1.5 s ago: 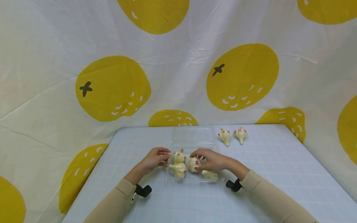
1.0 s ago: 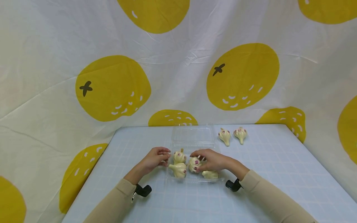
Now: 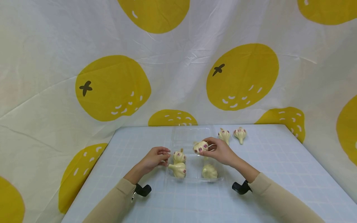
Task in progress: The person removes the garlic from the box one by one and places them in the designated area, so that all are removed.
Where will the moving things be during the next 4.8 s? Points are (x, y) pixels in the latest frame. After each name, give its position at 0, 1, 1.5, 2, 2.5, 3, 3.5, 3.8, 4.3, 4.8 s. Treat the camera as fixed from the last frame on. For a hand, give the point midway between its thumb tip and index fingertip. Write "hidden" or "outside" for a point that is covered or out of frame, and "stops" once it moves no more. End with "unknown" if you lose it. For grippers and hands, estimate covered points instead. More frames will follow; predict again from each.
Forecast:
white garlic bulb with purple marks: (201, 147) (224, 141) (235, 140) (246, 137) (255, 134) stops
right hand: (201, 149) (226, 142) (236, 140) (247, 137) (257, 133) (259, 132) (257, 132) (258, 132) (257, 131) (261, 134)

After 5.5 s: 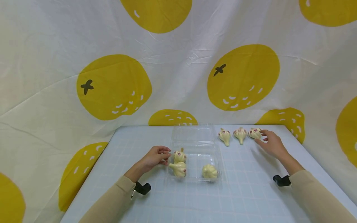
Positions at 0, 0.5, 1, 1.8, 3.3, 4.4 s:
white garlic bulb with purple marks: (210, 172) (210, 172) (210, 172) (210, 172) (201, 168) (200, 170)
right hand: (258, 137) (242, 142) (228, 152) (214, 173) (205, 170) (197, 171)

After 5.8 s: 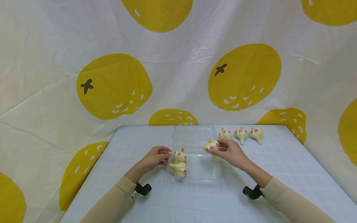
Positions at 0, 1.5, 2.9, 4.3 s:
white garlic bulb with purple marks: (211, 147) (232, 149) (231, 153) (231, 154)
right hand: (212, 149) (232, 148) (230, 152) (230, 155)

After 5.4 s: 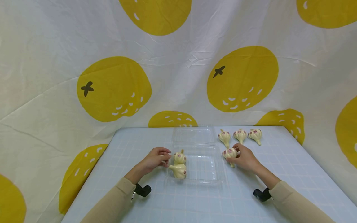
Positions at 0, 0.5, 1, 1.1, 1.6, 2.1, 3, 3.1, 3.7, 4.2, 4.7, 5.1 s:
white garlic bulb with purple marks: (180, 158) (180, 158) (180, 158) (180, 158) (180, 158) (180, 158) (180, 157) (180, 157) (179, 157) (180, 156) (190, 149) (200, 147)
right hand: (230, 156) (233, 155) (233, 152) (231, 151) (212, 159) (197, 162) (181, 160) (180, 160) (178, 156) (180, 154) (190, 148) (199, 147)

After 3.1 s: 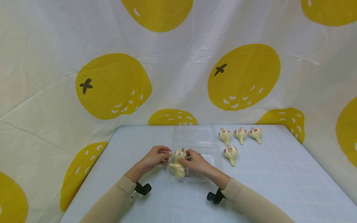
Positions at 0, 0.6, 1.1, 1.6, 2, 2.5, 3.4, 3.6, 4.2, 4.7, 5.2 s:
white garlic bulb with purple marks: (180, 155) (179, 156) (180, 154) (191, 148) (201, 146) (219, 140) (247, 143) (248, 148) (247, 153) stops
right hand: (181, 158) (179, 155) (180, 153) (191, 147) (200, 146) (219, 137) (248, 141) (248, 145) (247, 149) (248, 149) (253, 146)

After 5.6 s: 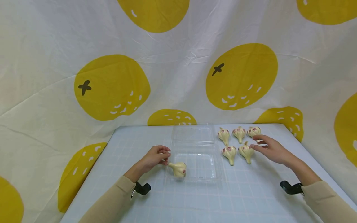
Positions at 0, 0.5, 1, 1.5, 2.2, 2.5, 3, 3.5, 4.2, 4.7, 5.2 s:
white garlic bulb with purple marks: (179, 170) (179, 170) (179, 170) (179, 170) (179, 170) (179, 170) (178, 168) (178, 166) stops
right hand: (252, 143) (240, 144) (225, 153) (217, 158) (200, 167) (192, 174) (183, 177) (182, 168) (182, 163) (181, 164) (177, 163)

